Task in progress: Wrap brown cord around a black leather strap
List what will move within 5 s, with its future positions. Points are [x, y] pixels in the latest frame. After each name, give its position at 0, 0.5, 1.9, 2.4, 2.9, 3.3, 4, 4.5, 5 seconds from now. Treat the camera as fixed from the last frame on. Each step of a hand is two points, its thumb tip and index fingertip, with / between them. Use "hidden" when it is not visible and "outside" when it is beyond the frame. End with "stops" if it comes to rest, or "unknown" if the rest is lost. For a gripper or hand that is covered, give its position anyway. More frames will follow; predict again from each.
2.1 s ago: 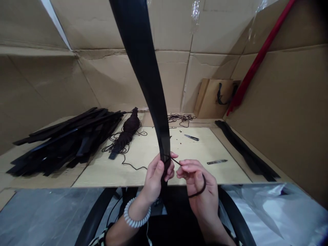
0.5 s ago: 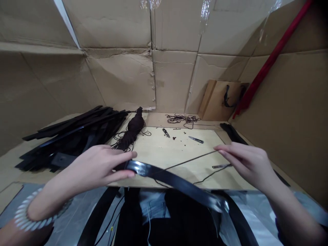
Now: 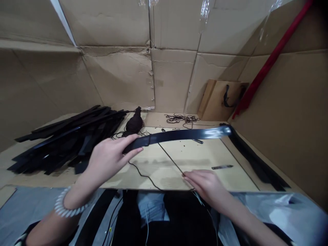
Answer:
black leather strap: [141, 142] [163, 177] [159, 178] [146, 155] [151, 154] [146, 161] [139, 157] [142, 160] [150, 160]
brown cord: [174, 163] [194, 158] [207, 167] [197, 166] [185, 161] [193, 166] [199, 161] [180, 169] [171, 165]
left hand: [140, 152]/[138, 140] [148, 176]/[149, 168] [131, 177]/[133, 169] [131, 163]/[130, 154] [134, 162]/[134, 157] [136, 167]/[135, 160] [127, 164]/[124, 155] [134, 168]/[130, 159] [147, 167]/[141, 160]
right hand: [188, 175]/[185, 176] [204, 148]/[203, 149] [204, 158]/[211, 165] [213, 154]/[215, 157] [184, 156]/[185, 167] [207, 159]/[210, 162] [209, 168]/[206, 168] [191, 173]/[184, 174] [170, 179]/[164, 177]

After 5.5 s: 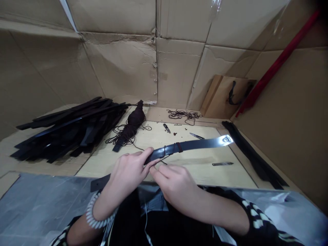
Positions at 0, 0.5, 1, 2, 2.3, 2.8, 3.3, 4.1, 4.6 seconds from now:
black leather strap: [159, 153] [147, 150] [145, 163] [135, 156] [128, 152] [147, 172] [106, 150] [114, 150] [120, 151]
brown cord: [164, 157] [180, 155] [164, 161] [164, 153] [164, 148] [182, 163] [173, 151] [180, 157] [175, 150]
spool of brown cord: [134, 122] [134, 122] [134, 122] [135, 123] [138, 123] stops
left hand: [155, 159]/[150, 153] [141, 157]/[138, 153] [142, 166]/[139, 164] [131, 162]/[127, 152] [123, 160]/[118, 148] [134, 175]/[138, 169] [111, 154]/[103, 148] unknown
right hand: [162, 173]/[152, 172] [199, 165]/[192, 165] [209, 164]/[209, 164] [205, 149]/[208, 152] [204, 143]/[207, 146] [185, 148]/[190, 154] [198, 161]/[200, 167] [189, 129]/[193, 136] [188, 161]/[192, 168]

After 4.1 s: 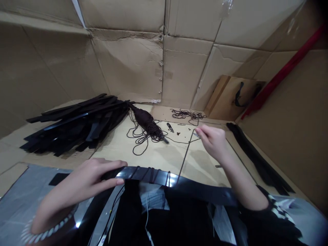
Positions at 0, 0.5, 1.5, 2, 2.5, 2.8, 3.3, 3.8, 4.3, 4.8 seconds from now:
black leather strap: [119, 147] [124, 147] [139, 148] [126, 155] [139, 162] [146, 167] [163, 158] [166, 158] [178, 167] [182, 173]
brown cord: [184, 157] [180, 150] [177, 145] [170, 148] [173, 162] [177, 169] [178, 156] [175, 157] [172, 168] [164, 172]
right hand: [195, 129]/[198, 137] [194, 161]/[197, 168] [186, 158]/[189, 165] [190, 150]/[199, 153] [179, 156]/[191, 155] [188, 161]/[198, 162] [197, 162]/[191, 150] [190, 161]/[189, 148] [175, 174]/[172, 160] [169, 180]/[165, 166]

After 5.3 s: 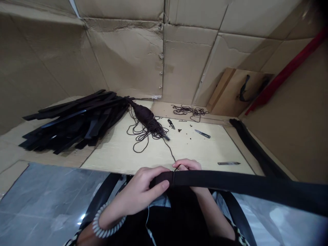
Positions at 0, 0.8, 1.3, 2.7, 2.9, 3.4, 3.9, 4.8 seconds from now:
black leather strap: [184, 178] [195, 165] [196, 164] [191, 159] [190, 159] [190, 160] [191, 162] [197, 174]
brown cord: [169, 176] [180, 175] [184, 180] [179, 178] [178, 179] [178, 180] [181, 179] [184, 188]
left hand: [170, 183]/[172, 179] [185, 182]/[174, 176] [190, 195]/[183, 177] [178, 189]/[175, 163] [180, 193]/[173, 164] [181, 190]/[175, 166] [177, 182]/[188, 185] [181, 186]/[189, 195]
right hand: [176, 164]/[171, 168] [193, 159]/[185, 167] [189, 162]/[188, 174] [179, 167]/[183, 179] [179, 167]/[180, 177] [178, 168]/[179, 179] [183, 168]/[183, 174] [177, 169]/[174, 171]

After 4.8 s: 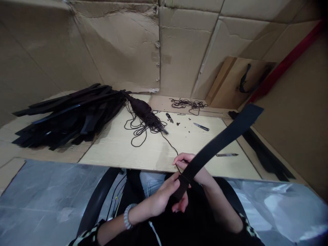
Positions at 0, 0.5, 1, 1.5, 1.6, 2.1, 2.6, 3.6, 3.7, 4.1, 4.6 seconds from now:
black leather strap: [195, 165] [194, 154] [193, 153] [192, 153] [192, 153] [191, 154] [193, 160] [195, 157] [195, 157] [195, 158] [202, 152]
brown cord: [182, 180] [183, 172] [181, 170] [180, 171] [180, 171] [179, 172] [184, 176] [186, 177] [186, 175] [184, 177] [192, 171]
left hand: [179, 178]/[187, 186] [189, 181]/[178, 178] [188, 177]/[181, 170] [179, 178]/[173, 154] [179, 181]/[170, 154] [179, 178]/[173, 161] [184, 186]/[176, 169] [189, 180]/[179, 172] [190, 179]/[179, 172] [181, 174]/[181, 167] [180, 170]/[186, 169]
right hand: [175, 162]/[173, 164] [186, 161]/[179, 161] [184, 159]/[178, 159] [183, 160]/[177, 160] [182, 160]/[177, 161] [181, 163]/[176, 163] [185, 166]/[182, 161] [187, 166]/[185, 165] [186, 166]/[183, 165] [188, 164]/[183, 163] [202, 153]/[192, 154]

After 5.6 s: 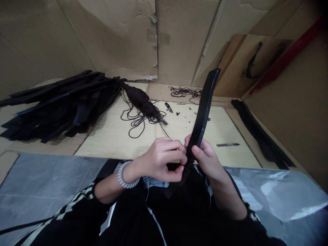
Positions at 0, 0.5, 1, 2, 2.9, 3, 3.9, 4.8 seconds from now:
black leather strap: [195, 142] [192, 142] [196, 142] [188, 141] [188, 142] [189, 142] [186, 140] [177, 143]
brown cord: [188, 165] [186, 165] [187, 161] [178, 159] [179, 160] [180, 161] [178, 161] [177, 157]
left hand: [181, 166]/[183, 166] [183, 167]/[185, 166] [178, 170]/[178, 154] [186, 168]/[178, 165] [182, 166]/[172, 145] [179, 160]/[172, 145] [181, 161]/[175, 144] [161, 151]/[177, 160]
right hand: [190, 146]/[185, 147] [186, 149]/[182, 149] [186, 147]/[186, 148] [182, 152]/[187, 160] [181, 155]/[186, 163] [181, 156]/[187, 164] [181, 158]/[184, 163] [184, 160]/[181, 163]

